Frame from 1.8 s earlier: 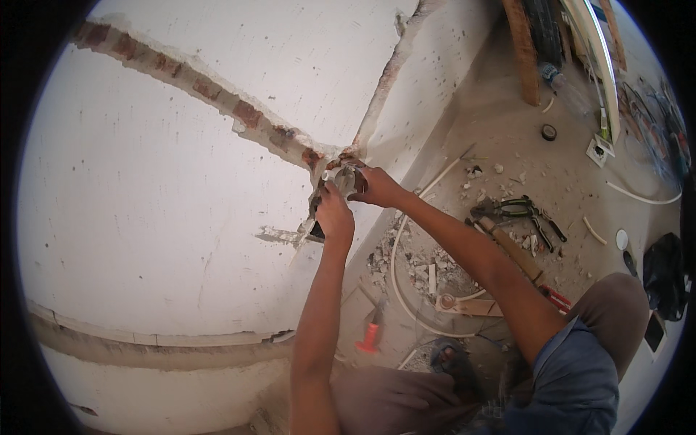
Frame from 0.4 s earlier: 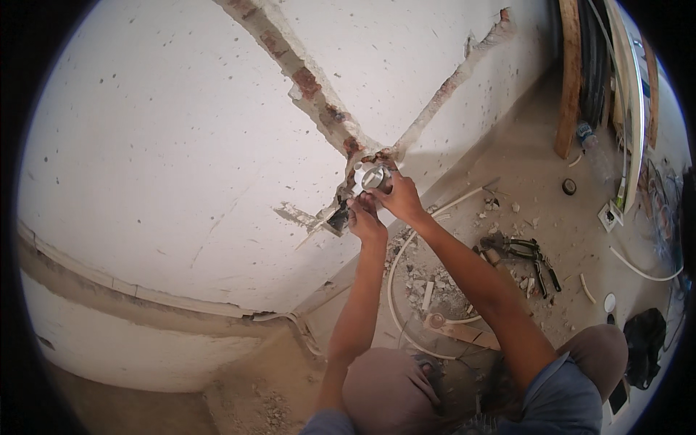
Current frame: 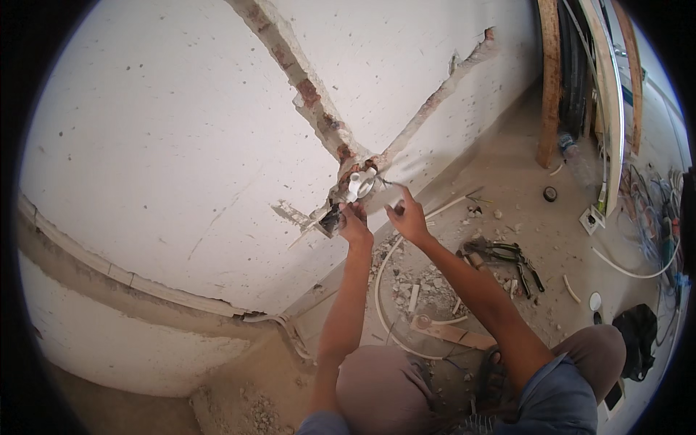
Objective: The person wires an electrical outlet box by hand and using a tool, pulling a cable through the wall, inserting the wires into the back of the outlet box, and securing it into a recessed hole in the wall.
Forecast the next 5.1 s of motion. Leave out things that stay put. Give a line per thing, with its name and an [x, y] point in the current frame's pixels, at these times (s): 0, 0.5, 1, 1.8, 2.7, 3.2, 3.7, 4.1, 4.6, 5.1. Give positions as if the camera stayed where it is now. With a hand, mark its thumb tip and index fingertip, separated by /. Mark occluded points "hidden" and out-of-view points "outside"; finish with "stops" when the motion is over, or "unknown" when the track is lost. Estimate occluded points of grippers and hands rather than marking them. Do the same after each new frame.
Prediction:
round white junction box: [362, 184] [373, 196] [379, 202] stops
white cable with stripped ends: [378, 277] [378, 277] [378, 277] [378, 277] [382, 272] [401, 233] [386, 279] [428, 272] [435, 282] [435, 279]
left hand: [341, 203]/[350, 204] [343, 205]/[351, 205] [358, 209]/[362, 207] [372, 260]/[378, 263] [350, 285]/[355, 285] [393, 266]/[377, 245] [433, 258]/[435, 246] [405, 280]/[409, 267] [405, 293]/[409, 279] [405, 290]/[403, 278]
right hand: [388, 208]/[396, 187] [417, 249]/[416, 246] [426, 281]/[427, 278] [462, 256]/[468, 256] [460, 204]/[457, 196] [476, 193]/[469, 186] [492, 259]/[484, 268] [467, 271]/[463, 293] [476, 286]/[486, 303] [480, 288]/[492, 288]

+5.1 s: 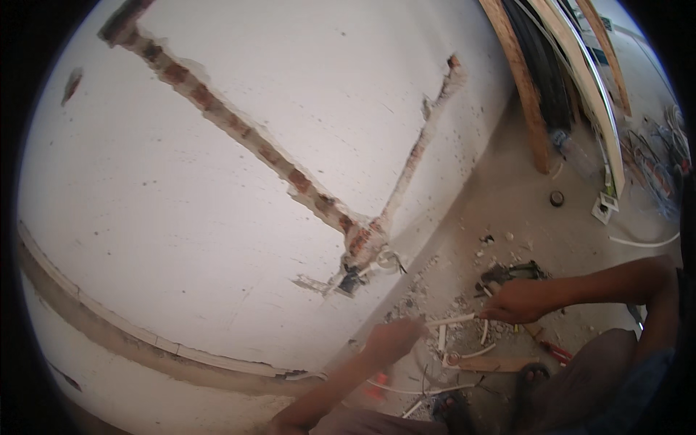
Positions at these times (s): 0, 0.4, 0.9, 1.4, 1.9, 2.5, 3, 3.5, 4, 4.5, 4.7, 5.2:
white cable with stripped ends: [435, 323] [422, 280] [457, 264] [455, 261] [385, 236] [419, 226] [430, 251] [457, 242] [535, 259] [643, 285] [564, 119] [560, 86]
left hand: [422, 333]/[419, 323] [386, 350]/[392, 353] [379, 343]/[376, 340] [326, 339]/[320, 346] [246, 279]/[244, 297] [323, 302]/[319, 319] [301, 314]/[285, 324] [334, 341]/[333, 346] [426, 378]/[425, 377] [369, 266]/[386, 265] [380, 256]/[386, 254] [380, 260]/[390, 255]
right hand: [486, 320]/[502, 316] [526, 213]/[537, 213] [566, 172]/[564, 165] [598, 175]/[603, 172] [544, 255]/[543, 251] [548, 178]/[554, 175] [560, 185]/[565, 178] [582, 190]/[583, 182] [607, 175]/[602, 163] unknown

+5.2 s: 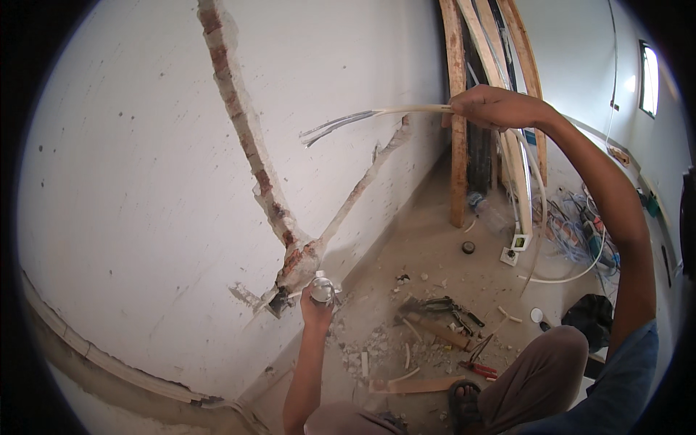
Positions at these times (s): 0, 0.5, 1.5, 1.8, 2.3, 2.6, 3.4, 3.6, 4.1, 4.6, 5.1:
white cable with stripped ends: [524, 147] [504, 227] [412, 281] [443, 186] [421, 191] [426, 187] [398, 224] [400, 225] [416, 213] [418, 237] [415, 242]
right hand: [454, 108]/[456, 125] [411, 222]/[406, 209] [338, 231]/[341, 235] [346, 249]/[368, 237] [337, 247]/[350, 239] [343, 250]/[354, 241] [336, 281]/[336, 274] [333, 274]/[339, 268] [334, 273]/[345, 266] [333, 276]/[341, 273] [331, 277]/[329, 276]

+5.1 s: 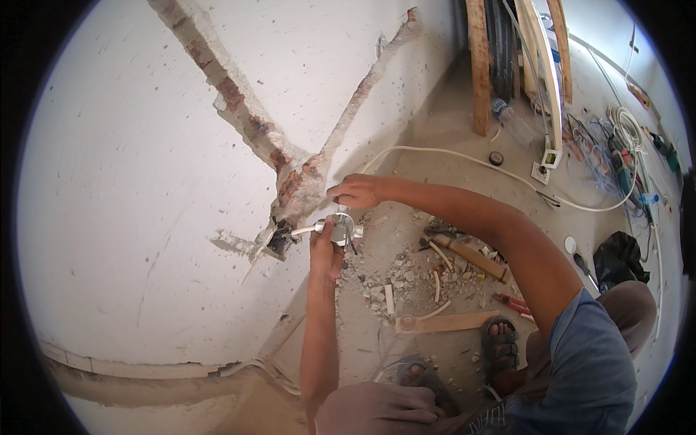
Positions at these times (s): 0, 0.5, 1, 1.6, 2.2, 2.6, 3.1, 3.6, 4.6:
white cable with stripped ends: [440, 150] [449, 155] [457, 155] [460, 154] [456, 154] [462, 150] [458, 156] stops
left hand: [329, 219]/[335, 217] [324, 222]/[335, 215] [318, 234]/[309, 234] [338, 244]/[344, 227] [346, 244]/[346, 227] [325, 225]/[320, 222] [324, 229]/[311, 235] [324, 228]/[325, 227] [324, 239]/[328, 233]
right hand: [341, 200]/[338, 199] [354, 221]/[346, 216] [360, 214]/[343, 210] [349, 231]/[343, 216] [350, 231]/[346, 214] [350, 229]/[344, 211] [351, 230]/[336, 212] [358, 231]/[351, 228] [354, 240]/[352, 236]

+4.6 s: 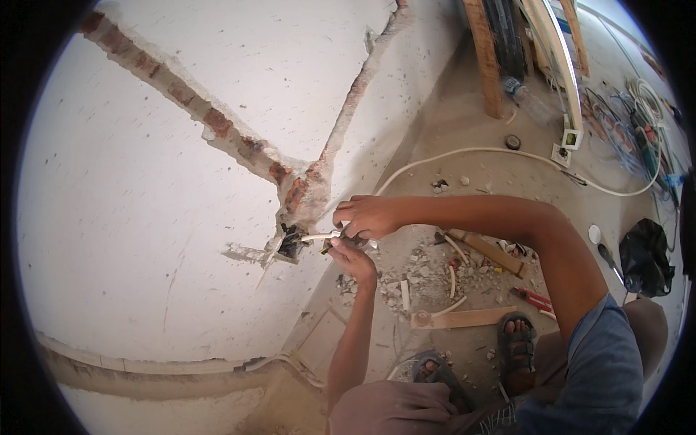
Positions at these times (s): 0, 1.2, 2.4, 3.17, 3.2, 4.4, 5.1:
longer white cable with stripped ends: [393, 372] [393, 372] [393, 372] [393, 372] [393, 372] [393, 372] [368, 359]
left hand: [332, 242]/[339, 234] [329, 240]/[342, 225] [332, 237]/[360, 226] [340, 235]/[352, 222] [340, 234]/[352, 221] [360, 287]/[362, 284] [291, 337]/[298, 332]
right hand: [361, 241]/[359, 237] [361, 248]/[357, 246] [362, 260]/[354, 257] [378, 201]/[377, 189] [379, 205]/[378, 187] [551, 222]/[537, 198] [472, 288]/[462, 282]

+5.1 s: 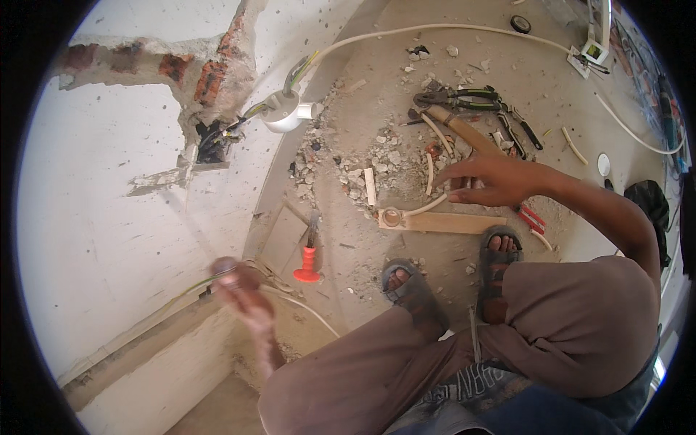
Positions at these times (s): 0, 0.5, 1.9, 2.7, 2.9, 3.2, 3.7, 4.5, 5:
longer white cable with stripped ends: [310, 310] [363, 363] [387, 259] [522, 228] [509, 234] [510, 273] [575, 262] hidden hidden
left hand: [225, 275]/[236, 262] [242, 183]/[263, 180] [169, 321]/[167, 317] [255, 239]/[264, 224] [227, 280]/[230, 259] [169, 348]/[161, 327] [107, 348]/[115, 333] unknown
right hand: [457, 199]/[444, 185] [345, 188]/[303, 128] [551, 86]/[542, 91] unknown

